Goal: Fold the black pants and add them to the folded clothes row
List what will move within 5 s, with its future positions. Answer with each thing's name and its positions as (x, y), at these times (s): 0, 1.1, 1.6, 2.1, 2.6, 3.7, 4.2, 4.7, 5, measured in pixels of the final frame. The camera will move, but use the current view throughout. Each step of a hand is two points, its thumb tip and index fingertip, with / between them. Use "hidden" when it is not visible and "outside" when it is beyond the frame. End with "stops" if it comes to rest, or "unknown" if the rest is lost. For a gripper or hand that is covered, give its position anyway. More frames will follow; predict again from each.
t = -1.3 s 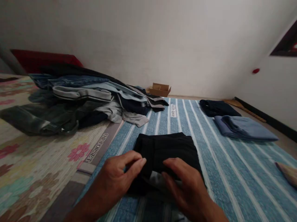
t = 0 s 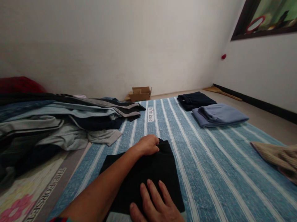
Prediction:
black pants with light gray lettered panel: (144, 182) (141, 183) (143, 179) (142, 173) (144, 174) (143, 170) (143, 172) (142, 172) (139, 172)
left hand: (157, 150)/(156, 150) (159, 148)/(160, 146) (158, 150)/(160, 145) (157, 149)/(160, 145) (158, 147)/(159, 145) (155, 143)/(156, 142) (154, 143)/(152, 145) stops
right hand: (135, 215)/(132, 205) (171, 149)/(167, 146) (168, 146)/(165, 147) (170, 146)/(164, 149) (171, 143)/(167, 144) (163, 141)/(166, 143) (163, 141)/(165, 143) (160, 141)/(161, 143) (144, 167)/(149, 161)

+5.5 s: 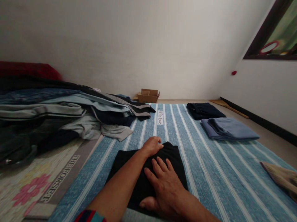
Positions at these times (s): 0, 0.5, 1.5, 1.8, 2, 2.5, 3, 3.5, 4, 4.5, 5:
black pants with light gray lettered panel: (148, 179) (149, 186) (153, 185) (153, 185) (153, 186) (150, 187) (150, 187) (152, 188) (152, 190) (150, 190) (156, 169)
left hand: (162, 146)/(161, 145) (154, 162)/(155, 158) (150, 203)/(149, 164) (150, 206)/(150, 168) (151, 206)/(151, 168) (151, 205)/(151, 168) (133, 204)/(136, 171) (126, 197)/(114, 168) unknown
right hand: (137, 208)/(144, 169) (140, 212)/(143, 170) (168, 149)/(169, 150) (169, 146)/(171, 148) (169, 146)/(170, 148) (147, 184)/(152, 157) outside/(138, 187) (178, 183)/(181, 166) (181, 197)/(178, 188) (179, 205)/(179, 188) unknown

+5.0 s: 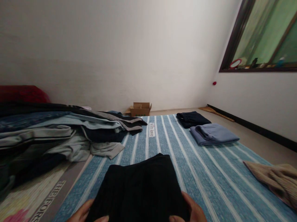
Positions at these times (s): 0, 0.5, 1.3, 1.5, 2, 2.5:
black pants with light gray lettered panel: (149, 183) (154, 160) (165, 116) (165, 120) stops

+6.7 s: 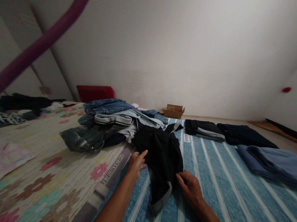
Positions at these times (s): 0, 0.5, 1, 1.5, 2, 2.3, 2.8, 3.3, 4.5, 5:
black Adidas pants with gray stripes: (160, 157) (162, 158) (182, 174) (187, 176) (184, 181) (185, 180) (188, 164) (188, 161) (188, 177) (186, 178)
right hand: (178, 176)/(177, 181) (179, 173)/(177, 168) (205, 161)/(201, 157) (208, 183)/(201, 162) (207, 183)/(204, 178) (208, 187)/(206, 188) (214, 184)/(215, 190) (232, 195)/(222, 193) (233, 146)/(235, 142) (228, 166)/(236, 170)

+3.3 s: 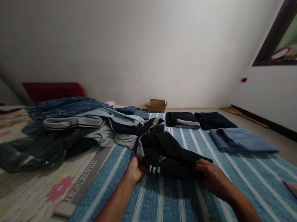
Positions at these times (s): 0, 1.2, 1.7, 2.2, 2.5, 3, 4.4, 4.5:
black Adidas pants with gray stripes: (167, 155) (165, 172) (165, 172) (165, 172) (167, 172) (181, 163) (193, 174) (194, 175)
left hand: (143, 152)/(147, 149) (132, 184)/(133, 177) (130, 170)/(128, 171) (130, 158)/(124, 154) (166, 149)/(166, 137) (167, 125)/(167, 125) (115, 161)/(114, 157) (115, 163)/(115, 159)
right hand: (203, 178)/(196, 178) (204, 134)/(206, 131) (202, 152)/(208, 154) (197, 158)/(199, 156) (198, 161)/(198, 153) (216, 157)/(215, 146) (232, 167)/(237, 162) (232, 167)/(238, 162)

